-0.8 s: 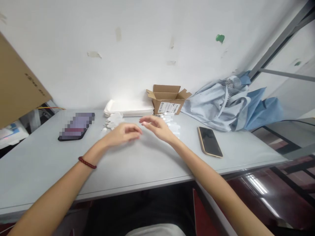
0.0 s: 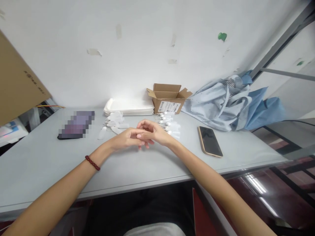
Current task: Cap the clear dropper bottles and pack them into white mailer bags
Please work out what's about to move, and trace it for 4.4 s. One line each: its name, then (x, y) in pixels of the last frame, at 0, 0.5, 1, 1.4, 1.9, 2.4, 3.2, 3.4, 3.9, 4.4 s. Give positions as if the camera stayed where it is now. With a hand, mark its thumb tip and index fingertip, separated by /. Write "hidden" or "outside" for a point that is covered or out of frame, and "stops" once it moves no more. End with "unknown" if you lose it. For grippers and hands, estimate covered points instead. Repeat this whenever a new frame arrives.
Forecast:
clear dropper bottle with white cap: hidden hidden hidden hidden (171, 128) (154, 124) (149, 127) (149, 128) (148, 130) (148, 131)
left hand: (147, 144)/(153, 142) (146, 145)/(154, 140) (144, 144)/(153, 137) (144, 135)/(147, 134) (141, 134)/(144, 133) (140, 127)/(140, 123) (140, 126)/(140, 129) (140, 127)/(140, 131) (142, 129)/(140, 136) (141, 131)/(139, 137)
right hand: (137, 136)/(137, 130) (137, 138)/(134, 130) (139, 137)/(133, 129) (154, 125)/(154, 124) (170, 131)/(165, 128) (152, 126)/(150, 127) (146, 129)/(144, 129) (146, 129)/(144, 130) (145, 132)/(143, 131) (144, 133)/(143, 133)

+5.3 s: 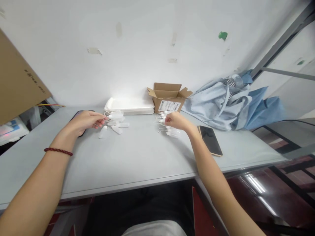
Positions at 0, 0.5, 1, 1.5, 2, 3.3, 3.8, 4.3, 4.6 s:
clear dropper bottle with white cap: hidden (173, 134) (167, 134) (153, 131) (148, 132) (146, 132) (148, 130) stops
left hand: (109, 119)/(108, 121) (108, 118)/(105, 124) (127, 120)/(124, 125) (140, 127)/(140, 132) (141, 126)/(137, 132) (143, 128)/(138, 134) (144, 128)/(143, 130) stops
right hand: (167, 124)/(166, 126) (171, 133)/(172, 134) (166, 136)/(166, 135) (151, 134)/(151, 132) (145, 134)/(147, 133) (143, 133)/(146, 134) (142, 131)/(145, 131) stops

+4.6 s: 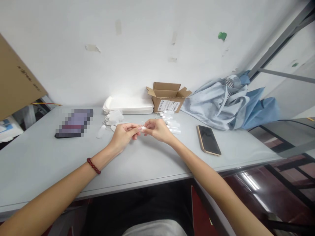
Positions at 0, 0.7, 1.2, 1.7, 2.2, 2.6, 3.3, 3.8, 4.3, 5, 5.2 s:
clear dropper bottle with white cap: (147, 129) (117, 122) (117, 125) hidden hidden hidden hidden hidden hidden hidden hidden
clear dropper bottle with white cap: hidden hidden (172, 130) (161, 129) (147, 132) (148, 126) (146, 124) (146, 123) (146, 124) (144, 128) (144, 129)
left hand: (143, 128)/(142, 130) (112, 119)/(109, 123) (108, 120)/(102, 125) (127, 120)/(127, 121) (138, 122)/(138, 125) (137, 125)/(138, 129) (138, 124)/(136, 127) (137, 123)/(136, 127) (138, 125)/(136, 128) (138, 129)/(137, 132) (139, 129)/(137, 133)
right hand: (140, 131)/(145, 130) (162, 126)/(163, 125) (175, 133)/(176, 130) (163, 133)/(165, 133) (149, 137)/(152, 134) (149, 130)/(152, 131) (148, 128)/(148, 126) (148, 128)/(148, 125) (148, 128)/(148, 127) (146, 130)/(148, 130) (146, 130)/(148, 130)

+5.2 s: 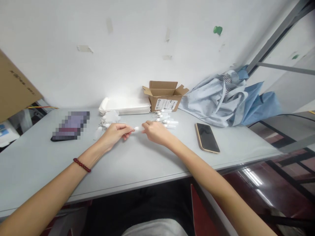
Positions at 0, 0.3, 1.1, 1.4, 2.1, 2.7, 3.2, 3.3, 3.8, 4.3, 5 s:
clear dropper bottle with white cap: (140, 129) (141, 125) (138, 124) (104, 105) (111, 118) hidden hidden hidden hidden hidden hidden
clear dropper bottle with white cap: hidden hidden hidden hidden (168, 121) (160, 119) (146, 122) (147, 121) (143, 125) (143, 125) (143, 128)
left hand: (135, 129)/(133, 134) (134, 126)/(134, 129) (129, 123)/(128, 128) (95, 109)/(99, 112) (98, 112)/(101, 114) (128, 121)/(130, 120) (135, 125)/(137, 126) (135, 125)/(137, 126) (136, 125)/(136, 127) (136, 125)/(136, 128) (137, 127)/(137, 131)
right hand: (143, 130)/(145, 130) (145, 126)/(147, 128) (142, 128)/(143, 124) (157, 118)/(155, 116) (169, 125)/(168, 122) (157, 119)/(155, 119) (144, 122)/(140, 122) (145, 122)/(140, 120) (141, 124)/(138, 120) (141, 123)/(139, 119) (139, 125)/(138, 122)

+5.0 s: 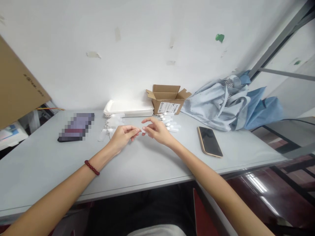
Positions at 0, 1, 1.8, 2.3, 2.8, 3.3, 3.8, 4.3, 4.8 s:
clear dropper bottle with white cap: (147, 130) (146, 132) (114, 126) (114, 128) hidden hidden hidden hidden hidden
clear dropper bottle with white cap: hidden hidden hidden (171, 129) (161, 130) (149, 132) (148, 128) stops
left hand: (141, 130)/(141, 133) (140, 131)/(139, 137) (103, 123)/(100, 128) (101, 121)/(99, 126) (135, 127)/(136, 129) (136, 123)/(138, 124) (138, 126)/(141, 130) (138, 125)/(140, 130) (140, 128)/(141, 133)
right hand: (143, 128)/(142, 124) (142, 130)/(143, 126) (163, 123)/(165, 122) (175, 132)/(174, 127) (161, 133)/(161, 133) (150, 134)/(148, 137) (149, 128)/(148, 135) (148, 127)/(147, 134) (146, 130)/(144, 135)

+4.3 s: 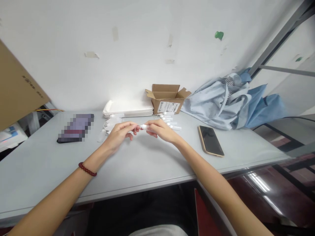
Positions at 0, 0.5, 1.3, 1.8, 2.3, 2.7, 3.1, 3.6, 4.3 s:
clear dropper bottle with white cap: (148, 127) (148, 129) (147, 131) (147, 132) (147, 135) (138, 133) (110, 136) (114, 136) hidden
left hand: (137, 125)/(139, 130) (139, 128)/(141, 133) (141, 131)/(141, 136) (140, 130)/(138, 136) (141, 134)/(139, 139) (131, 132)/(126, 138) (100, 134)/(96, 139) (104, 121)/(98, 126) (135, 130)/(137, 130)
right hand: (147, 127)/(147, 134) (145, 130)/(144, 135) (147, 132)/(142, 124) (146, 133)/(142, 126) (144, 136)/(142, 129) (146, 134)/(142, 126) (161, 122)/(159, 120) (174, 123)/(169, 121) (170, 131)/(170, 130)

